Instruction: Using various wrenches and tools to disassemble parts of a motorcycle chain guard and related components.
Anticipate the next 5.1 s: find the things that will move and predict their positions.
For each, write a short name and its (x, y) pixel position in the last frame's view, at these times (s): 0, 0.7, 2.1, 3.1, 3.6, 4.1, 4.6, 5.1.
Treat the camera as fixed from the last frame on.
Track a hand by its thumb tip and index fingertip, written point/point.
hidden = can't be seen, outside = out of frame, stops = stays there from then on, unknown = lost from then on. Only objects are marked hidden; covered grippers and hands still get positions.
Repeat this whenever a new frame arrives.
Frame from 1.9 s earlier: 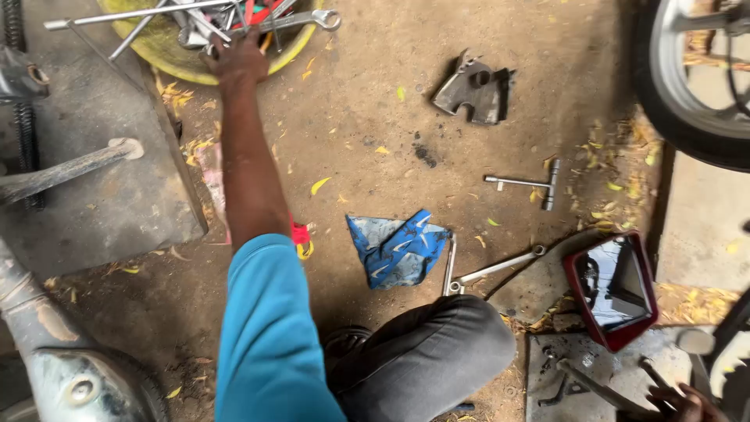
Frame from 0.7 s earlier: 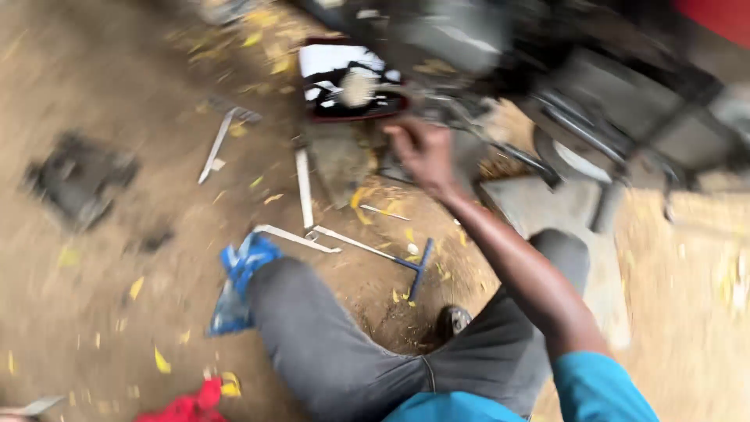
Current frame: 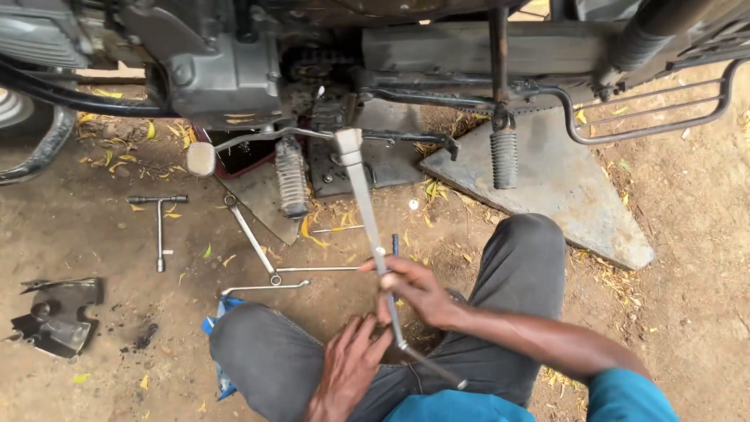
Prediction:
long steel T-handle socket wrench: (375, 244) (443, 169) (432, 168) (409, 175) (419, 162) (417, 161) (423, 158) (418, 165)
left hand: (372, 344)/(383, 329) (482, 284)/(463, 260) (528, 284)/(513, 281) (399, 259)/(406, 250) (473, 295)/(467, 267) (406, 267)/(378, 239) (464, 302)/(454, 278) (476, 301)/(464, 267)
right hand: (382, 281)/(359, 267) (448, 198)/(428, 187) (432, 271)/(421, 283) (415, 258)/(405, 256) (404, 237)/(397, 240) (404, 227)/(396, 233) (410, 220)/(403, 226) (411, 215)/(404, 222)

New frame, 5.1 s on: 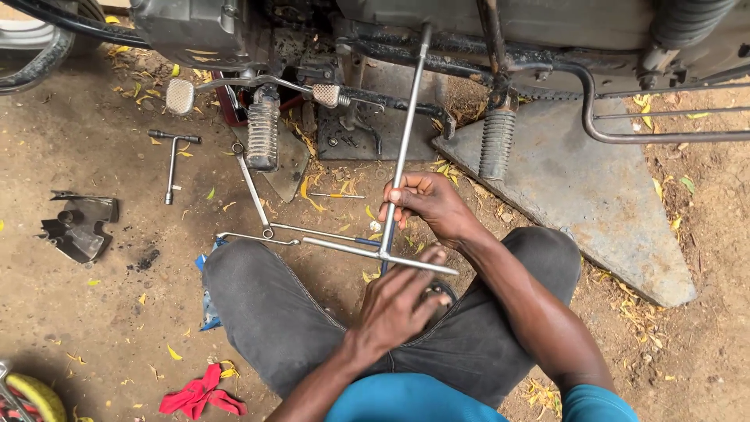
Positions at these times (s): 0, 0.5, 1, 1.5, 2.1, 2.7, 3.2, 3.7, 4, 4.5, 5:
long steel T-handle socket wrench: (405, 141) (400, 139) (409, 147) (408, 157) (413, 154) (406, 152) (408, 154) (414, 147) (412, 166) (399, 189) (403, 195)
small chain guard bolt: hidden hidden hidden hidden hidden hidden hidden hidden (325, 131) (348, 136) (359, 139)
left hand: (439, 292)/(435, 255) (349, 244)/(335, 208) (403, 283)/(395, 236) (440, 306)/(441, 264) (411, 275)/(406, 237) (442, 304)/(455, 300) (416, 43)/(409, 30) (445, 32)/(434, 24) (327, 130)/(328, 124) (351, 172)/(347, 170) (356, 143)/(356, 137)
right hand: (391, 192)/(386, 198) (379, 198)/(372, 196) (395, 191)/(389, 190) (397, 185)/(393, 184) (406, 173)/(400, 172) (393, 207)/(387, 204) (390, 204)/(384, 202) (395, 202)/(391, 201) (391, 216)/(385, 211) (389, 236)/(383, 233) (388, 241)/(385, 238)

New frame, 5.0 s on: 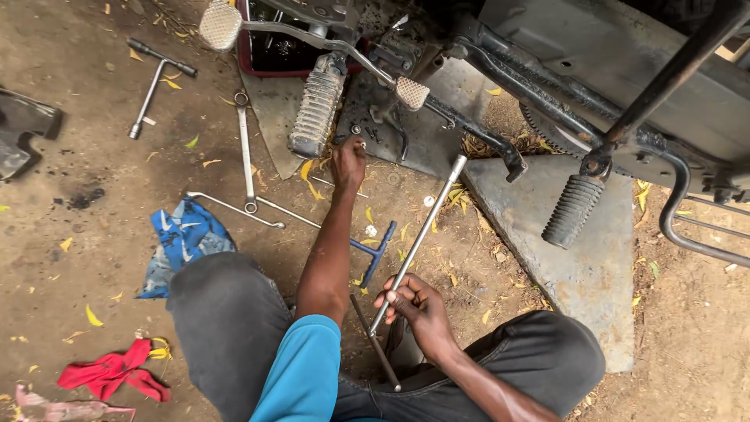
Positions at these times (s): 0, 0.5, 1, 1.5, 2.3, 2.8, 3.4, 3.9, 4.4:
long steel T-handle socket wrench: (417, 244) (423, 236) (451, 199) (444, 207) (452, 189) (447, 203) (460, 266) (696, 397) (657, 312)
left hand: (359, 148)/(360, 142) (365, 144)/(363, 140) (394, 202)/(396, 194) (426, 325)/(417, 293) (426, 337)/(428, 308) (421, 331)/(429, 310) outside (590, 301)/(615, 280) (634, 314)/(643, 290)
right hand: (389, 295)/(385, 288) (395, 287)/(390, 281) (415, 261)/(408, 252) (423, 251)/(416, 239) (421, 248)/(416, 236) (421, 248)/(413, 236) (431, 376)/(423, 346) outside (621, 365)/(618, 345)

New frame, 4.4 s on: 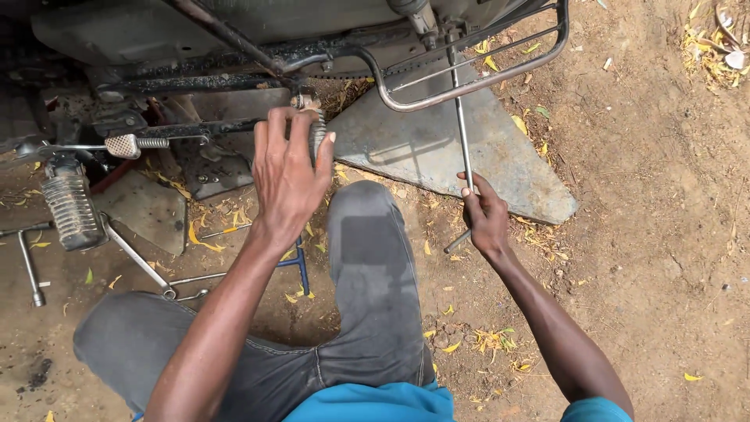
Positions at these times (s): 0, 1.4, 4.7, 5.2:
left hand: (331, 140)/(314, 118) (456, 232)/(448, 231) unknown

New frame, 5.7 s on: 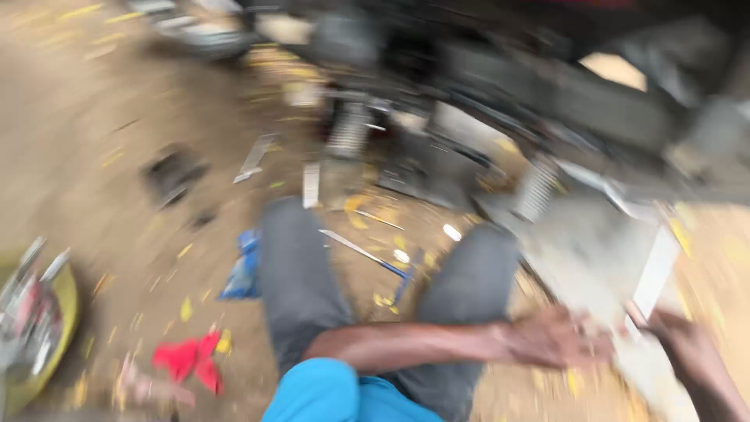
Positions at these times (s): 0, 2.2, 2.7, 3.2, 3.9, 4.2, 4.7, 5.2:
long steel T-handle socket wrench: (654, 275) hidden hidden hidden (737, 396) (696, 372) (704, 380) (710, 388)

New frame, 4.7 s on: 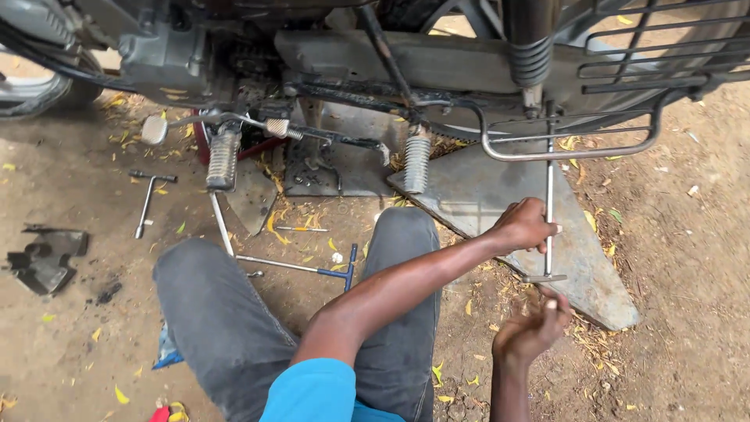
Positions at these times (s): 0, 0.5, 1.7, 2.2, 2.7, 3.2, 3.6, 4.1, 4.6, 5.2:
long steel T-handle socket wrench: (550, 190) (553, 195) (530, 194) (548, 187) (553, 199) (552, 227) (564, 235) (556, 232) (530, 215) (523, 215)
left hand: (552, 230)/(545, 231) (564, 225)/(558, 234) (538, 212)/(534, 219) (552, 210)/(549, 216) (565, 216)/(570, 212) (563, 228)/(553, 237) (555, 248)/(552, 236) (590, 193)/(577, 191) (534, 240)/(531, 245) (530, 231)/(526, 240)
right hand: (554, 300)/(558, 295) (554, 259)/(556, 261) (512, 277)/(520, 253) unknown

